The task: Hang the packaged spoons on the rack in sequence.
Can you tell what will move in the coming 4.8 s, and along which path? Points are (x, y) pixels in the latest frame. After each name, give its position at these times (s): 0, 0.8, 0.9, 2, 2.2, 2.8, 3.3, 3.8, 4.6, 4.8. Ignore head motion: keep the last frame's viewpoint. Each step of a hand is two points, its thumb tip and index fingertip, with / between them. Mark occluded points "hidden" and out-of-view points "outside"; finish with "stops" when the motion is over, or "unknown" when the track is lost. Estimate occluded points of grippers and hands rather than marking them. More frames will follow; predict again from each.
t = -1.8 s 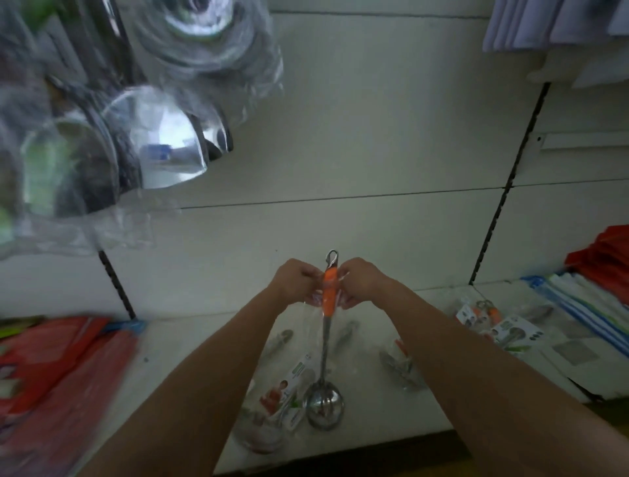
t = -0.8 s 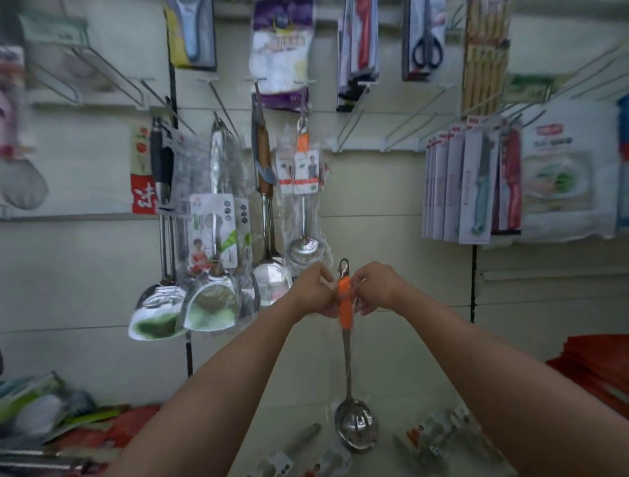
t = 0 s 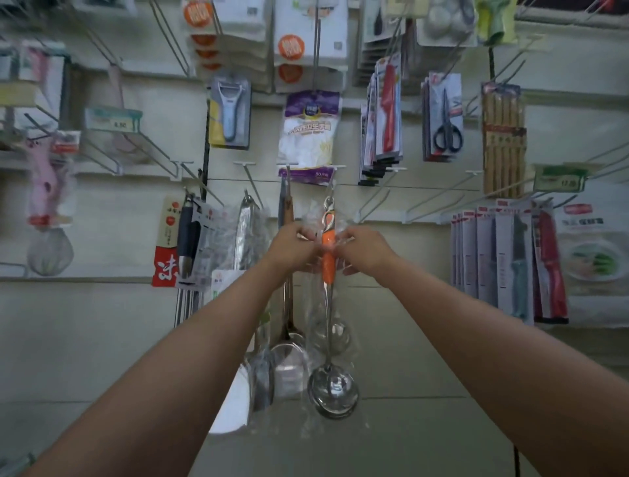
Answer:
orange-handled ladle in clear bag: (329, 315) (325, 283) (319, 282) (330, 272) stops
left hand: (329, 250)/(314, 239) (326, 219)/(310, 218) (320, 219)/(305, 210) (428, 411)/(412, 396) (446, 442)/(430, 428) outside outside outside outside outside
right hand: (335, 247)/(333, 250) (321, 222)/(333, 228) (321, 226)/(331, 233) (422, 400)/(422, 407) (435, 432)/(438, 437) outside outside outside outside outside

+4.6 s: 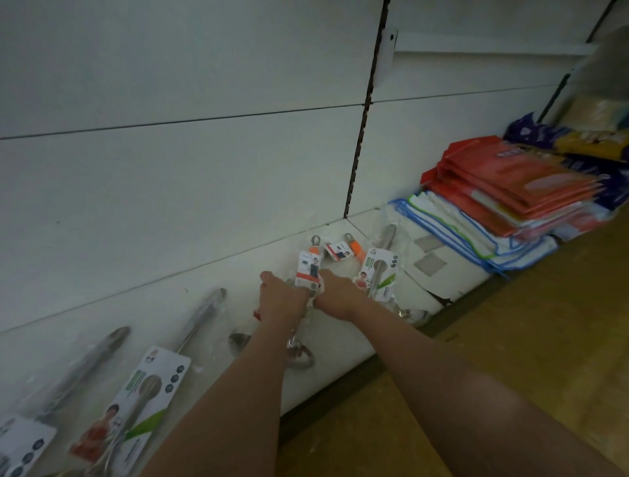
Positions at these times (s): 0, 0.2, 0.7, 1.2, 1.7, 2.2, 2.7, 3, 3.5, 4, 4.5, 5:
orange-handled ladle in labelled bag: (305, 300) (307, 303) (306, 288) (308, 279) (281, 287) (70, 288) hidden hidden hidden hidden hidden hidden
left hand: (307, 285)/(273, 273) (315, 294)/(299, 295) (306, 235)/(282, 240) (295, 200)/(261, 173) (257, 223)/(262, 230) outside unknown
right hand: (311, 296)/(311, 282) (307, 301)/(312, 282) (301, 265)/(329, 226) (297, 240)/(316, 189) (268, 247)/(270, 231) (36, 195)/(53, 169) unknown

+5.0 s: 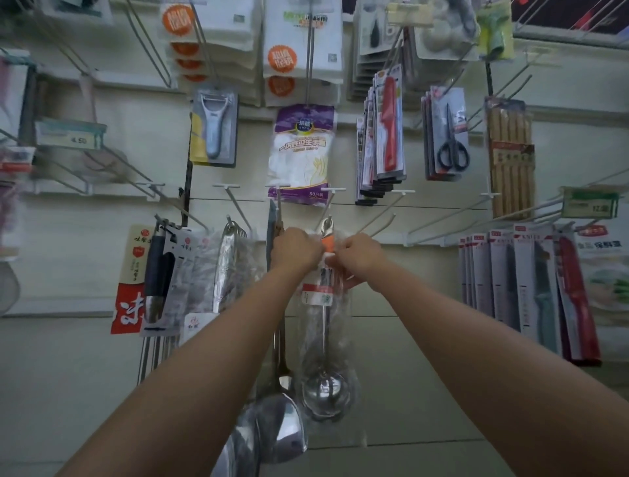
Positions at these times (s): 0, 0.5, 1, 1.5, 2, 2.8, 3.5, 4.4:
left hand: (320, 244)/(311, 250) (355, 268)/(351, 260) (445, 411)/(439, 402) outside outside outside outside outside
right hand: (328, 259)/(333, 261) (355, 293)/(357, 276) (453, 414)/(442, 398) outside outside outside outside outside

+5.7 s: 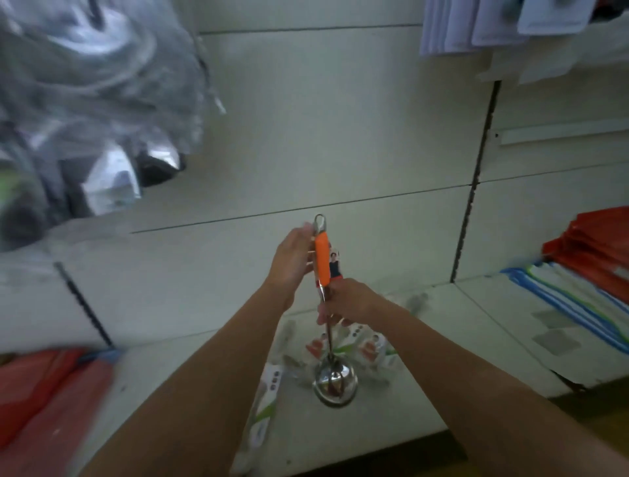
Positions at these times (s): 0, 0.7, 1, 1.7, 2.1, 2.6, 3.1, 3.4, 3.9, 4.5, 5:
orange-handled ladle with tag: (327, 310) (306, 288) (337, 276) (235, 54) outside outside outside outside outside stops
left hand: (313, 226)/(324, 236) (296, 207)/(308, 213) (306, 163)/(313, 182) outside unknown
right hand: (319, 308)/(322, 309) (295, 215)/(315, 225) (303, 171)/(324, 172) outside unknown

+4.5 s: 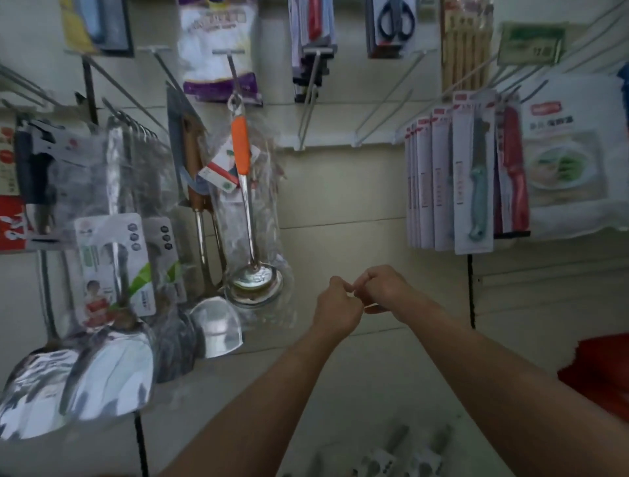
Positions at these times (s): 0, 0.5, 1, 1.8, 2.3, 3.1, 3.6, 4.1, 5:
packaged steel ladle with white-green card: (425, 464) (425, 464) (425, 464) outside outside (380, 475) (378, 476) (360, 431) (367, 289)
left hand: (352, 301)/(351, 290) (338, 374)/(337, 367) (368, 446)/(371, 445) outside/(389, 476) (392, 441)/(383, 446) (357, 398)/(356, 400) (358, 390)/(355, 406) (350, 350)/(350, 364) (356, 195)/(353, 191)
right hand: (363, 290)/(353, 291) (358, 379)/(355, 379) (388, 441)/(387, 441) (416, 464)/(453, 458) (402, 454)/(410, 458) (362, 424)/(362, 405) (360, 421)/(370, 423) (354, 389)/(366, 385) (356, 223)/(367, 215)

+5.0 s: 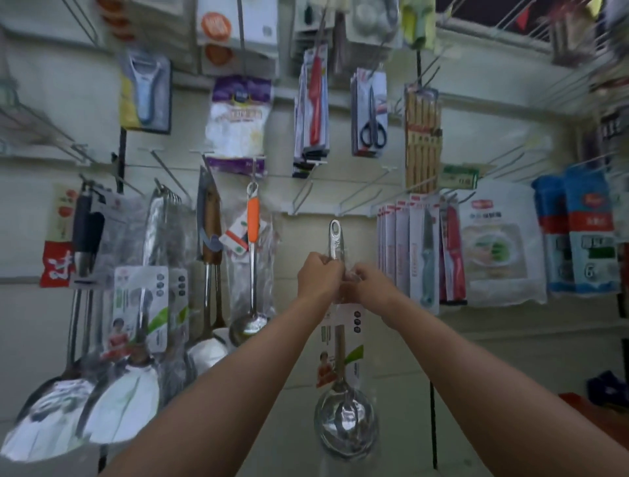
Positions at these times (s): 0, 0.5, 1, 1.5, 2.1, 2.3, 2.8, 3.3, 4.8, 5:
packaged steel ladle with white-green card: (340, 339) (313, 287) (317, 292) (304, 291) (305, 280) (305, 280) (305, 280) (305, 280) hidden hidden
left hand: (336, 267)/(335, 263) (319, 217)/(315, 216) (313, 222)/(301, 213) (311, 244)/(312, 238) (355, 322)/(353, 318) (372, 356)/(369, 352) (334, 435)/(338, 440) outside outside outside
right hand: (335, 287)/(343, 282) (312, 231)/(311, 233) (311, 239)/(312, 241) (313, 245)/(312, 250) (349, 317)/(347, 314) (370, 355)/(366, 350) (350, 413)/(352, 409) (345, 474)/(344, 470) outside outside

